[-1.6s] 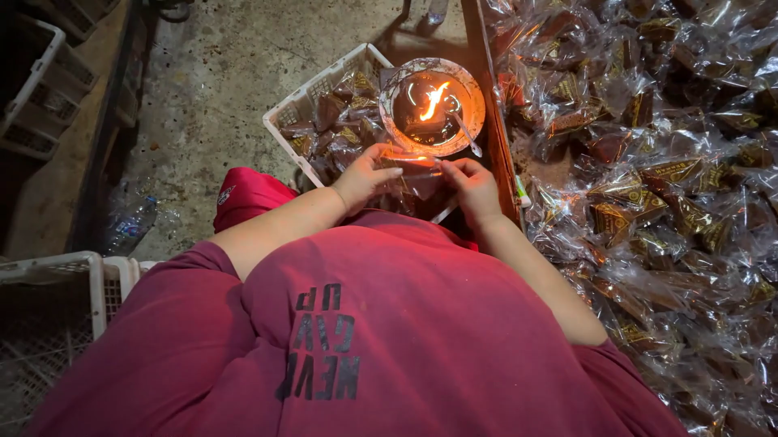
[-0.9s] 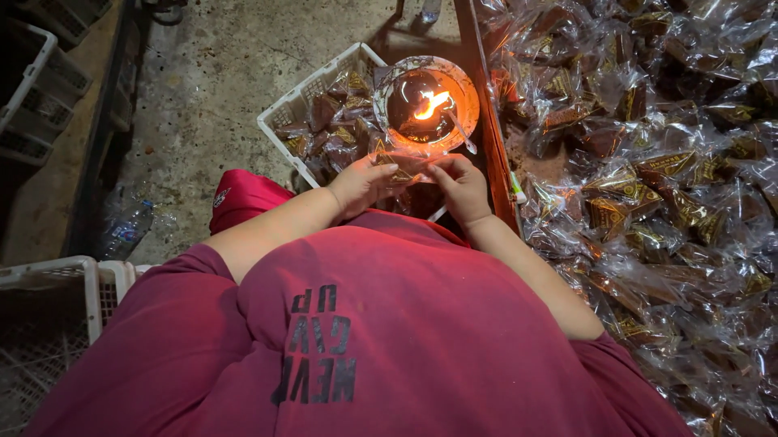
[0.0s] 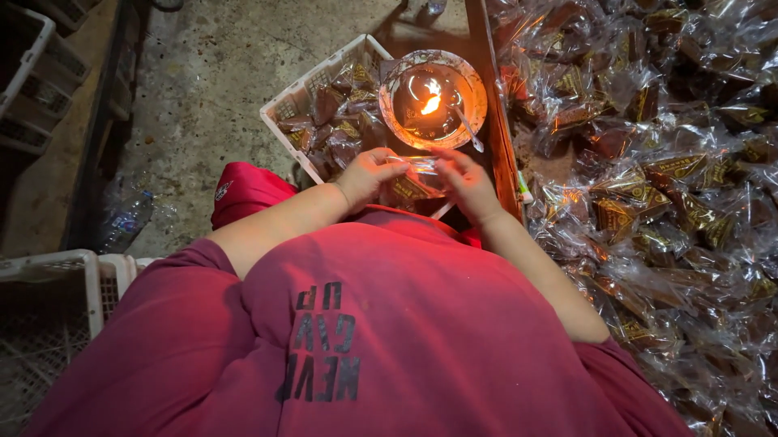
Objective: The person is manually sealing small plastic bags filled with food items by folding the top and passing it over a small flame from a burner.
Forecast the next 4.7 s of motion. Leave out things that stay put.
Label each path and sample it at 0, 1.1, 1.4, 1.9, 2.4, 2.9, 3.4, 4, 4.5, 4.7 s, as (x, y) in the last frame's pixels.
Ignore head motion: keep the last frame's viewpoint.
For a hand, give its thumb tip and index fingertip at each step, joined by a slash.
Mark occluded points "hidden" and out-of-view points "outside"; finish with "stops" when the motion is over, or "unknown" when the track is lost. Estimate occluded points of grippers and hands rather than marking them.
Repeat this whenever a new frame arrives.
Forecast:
clear bag of brown food with gold label: (413, 180) (415, 158) (411, 156) (414, 166) (371, 156) hidden hidden hidden hidden hidden
clear bag of brown food with gold label: hidden hidden hidden hidden hidden (603, 139) (416, 182) stops
left hand: (408, 166)/(399, 169) (424, 151)/(421, 166) (418, 138)/(424, 163) (424, 168)/(412, 140) (373, 147)/(351, 141) (388, 161)/(385, 150) (414, 172)/(415, 160) (413, 175)/(407, 172) (409, 181)/(415, 167) (425, 207)/(420, 187)
right hand: (432, 162)/(429, 147) (479, 141)/(470, 141) (479, 142)/(469, 143) (440, 160)/(439, 169) (508, 131)/(512, 128) (593, 165)/(615, 138) (429, 181)/(426, 157) (440, 162)/(442, 141) (430, 167)/(432, 179) (456, 148)/(460, 161)

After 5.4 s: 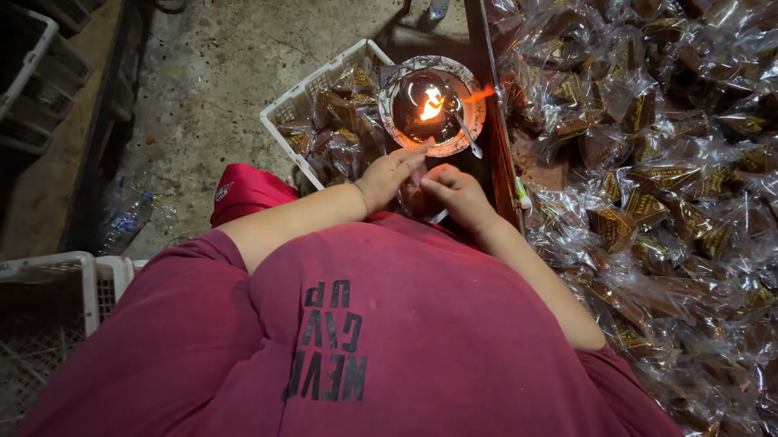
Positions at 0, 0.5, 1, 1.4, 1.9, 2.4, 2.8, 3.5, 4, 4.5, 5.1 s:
clear bag of brown food with gold label: (418, 186) (425, 166) (432, 182) (419, 184) (426, 186) (420, 165) (407, 160) (419, 189) (342, 141) hidden hidden
clear bag of brown food with gold label: hidden hidden hidden hidden hidden hidden hidden hidden hidden (674, 169) (570, 124)
left hand: (425, 157)/(433, 163) (433, 174)/(424, 175) (435, 194)/(429, 193) (418, 204)/(427, 174) (423, 204)/(430, 156) (428, 179)/(417, 183) (418, 148)/(412, 178) (408, 201)/(440, 158) (344, 155)/(325, 125) (317, 178)/(309, 175) (407, 164)/(412, 131)
right hand: (419, 183)/(421, 186) (474, 148)/(475, 144) (444, 161)/(443, 163) (421, 177)/(427, 187) (447, 160)/(452, 165) (454, 154)/(451, 145) (455, 155)/(452, 148) (416, 179)/(428, 206) (442, 166)/(437, 175) (621, 175)/(658, 160) (553, 120)/(557, 114)

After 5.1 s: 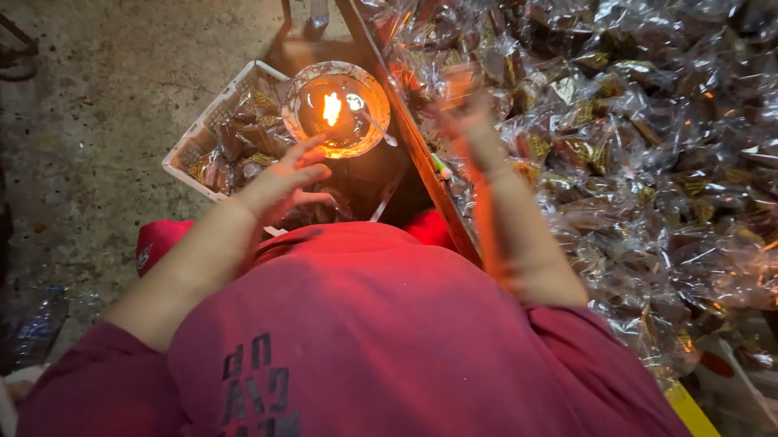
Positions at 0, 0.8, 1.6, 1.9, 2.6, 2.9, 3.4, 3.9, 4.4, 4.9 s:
clear bag of brown food with gold label: (457, 92) (342, 185) (336, 161) (346, 168) (301, 184) (261, 159) hidden hidden hidden hidden
left hand: (326, 169)/(321, 137) (335, 173)/(330, 172) (348, 156)/(353, 166) (358, 164)/(358, 176) (311, 164)/(313, 167) (261, 158)/(240, 155) (244, 198)/(221, 187) (299, 190)/(287, 172) (281, 150)/(281, 135) (336, 206)/(334, 192)
right hand: (441, 93)/(445, 87) (357, 177)/(364, 175) (397, 131)/(392, 134) (381, 141)/(372, 142) (381, 137)/(386, 156) (391, 134)/(393, 154) (428, 165)/(455, 121) (427, 173)/(453, 164) (428, 173)/(450, 168) (423, 175)/(447, 168)

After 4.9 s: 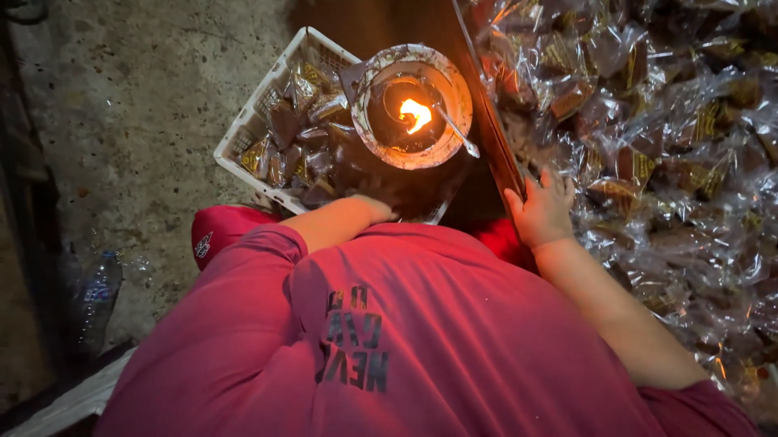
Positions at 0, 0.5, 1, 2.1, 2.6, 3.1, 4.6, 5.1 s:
clear bag of brown food with gold label: hidden hidden hidden (637, 169) (533, 157) (428, 214) (427, 211) (394, 248)
left hand: (391, 198)/(387, 180) (363, 227)/(346, 202) (389, 195)/(363, 175) (289, 206)/(286, 197) (436, 220)/(436, 176) (433, 217)/(422, 200) (415, 199)/(407, 199) (374, 231)/(373, 242)
right hand: (503, 188)/(527, 177) (504, 184)/(525, 173) (505, 184)/(523, 167) (593, 200)/(614, 180) (536, 148)/(558, 123) (441, 184)/(442, 179) (459, 182)/(465, 154) (407, 214)/(396, 171)

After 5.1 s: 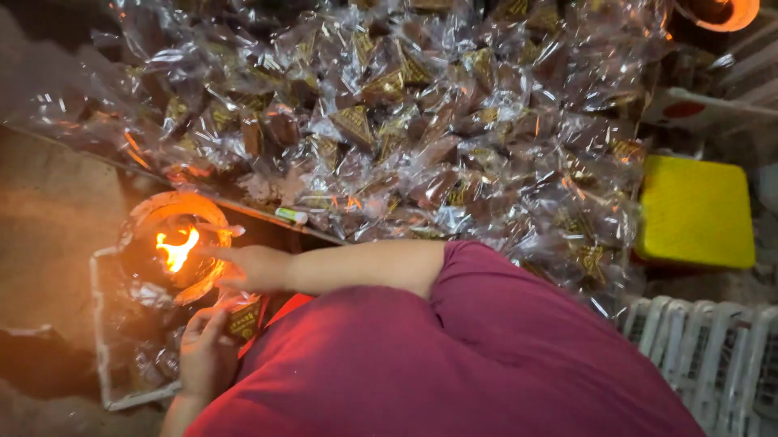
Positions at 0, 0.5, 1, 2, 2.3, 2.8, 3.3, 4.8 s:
clear bag of brown food with gold label: (241, 316) (261, 282) (258, 283) (248, 282) (232, 284) (259, 284) (254, 286) (247, 284)
left hand: (222, 310)/(224, 321) (249, 267)/(254, 273) (246, 267)/(250, 279) (228, 271)/(237, 271) (212, 273)/(213, 280) (277, 293)/(267, 267) (269, 291)/(263, 284) (261, 295)/(262, 288)
right hand: (221, 282)/(192, 255) (253, 246)/(235, 212) (255, 244)/(234, 213) (242, 240)/(234, 236) (242, 255)/(268, 262) (246, 261)/(265, 268) (244, 262)/(265, 265) (237, 245)/(246, 246)

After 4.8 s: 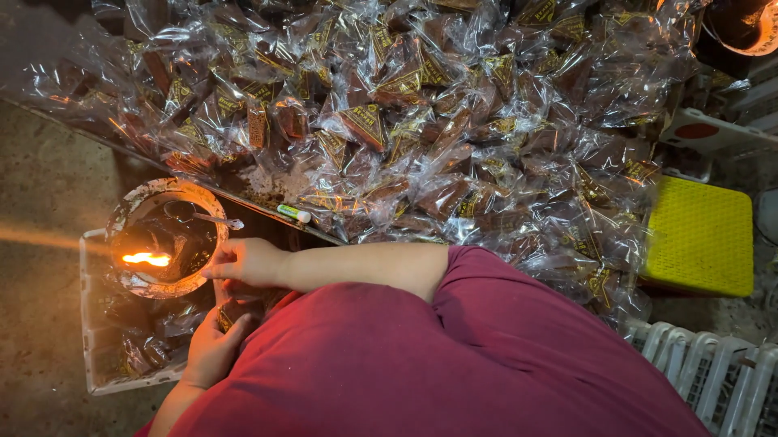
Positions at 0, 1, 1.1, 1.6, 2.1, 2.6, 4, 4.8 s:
clear bag of brown food with gold label: (227, 311) (227, 318) (228, 317) (224, 318) (224, 320) (228, 319) (214, 299) (228, 328)
left hand: (247, 317)/(247, 308) (246, 321)/(250, 311) (244, 320)/(247, 314) (243, 318)/(248, 307) (243, 322)/(246, 311) (254, 318)/(249, 306) (207, 287)/(235, 285) (214, 312)/(224, 306)
right hand: (203, 276)/(216, 273) (207, 308)/(216, 313) (207, 306)/(229, 308) (200, 301)/(192, 288) (200, 302)/(195, 296) (201, 309)/(203, 294) (224, 255)/(223, 247) (228, 275)/(244, 273)

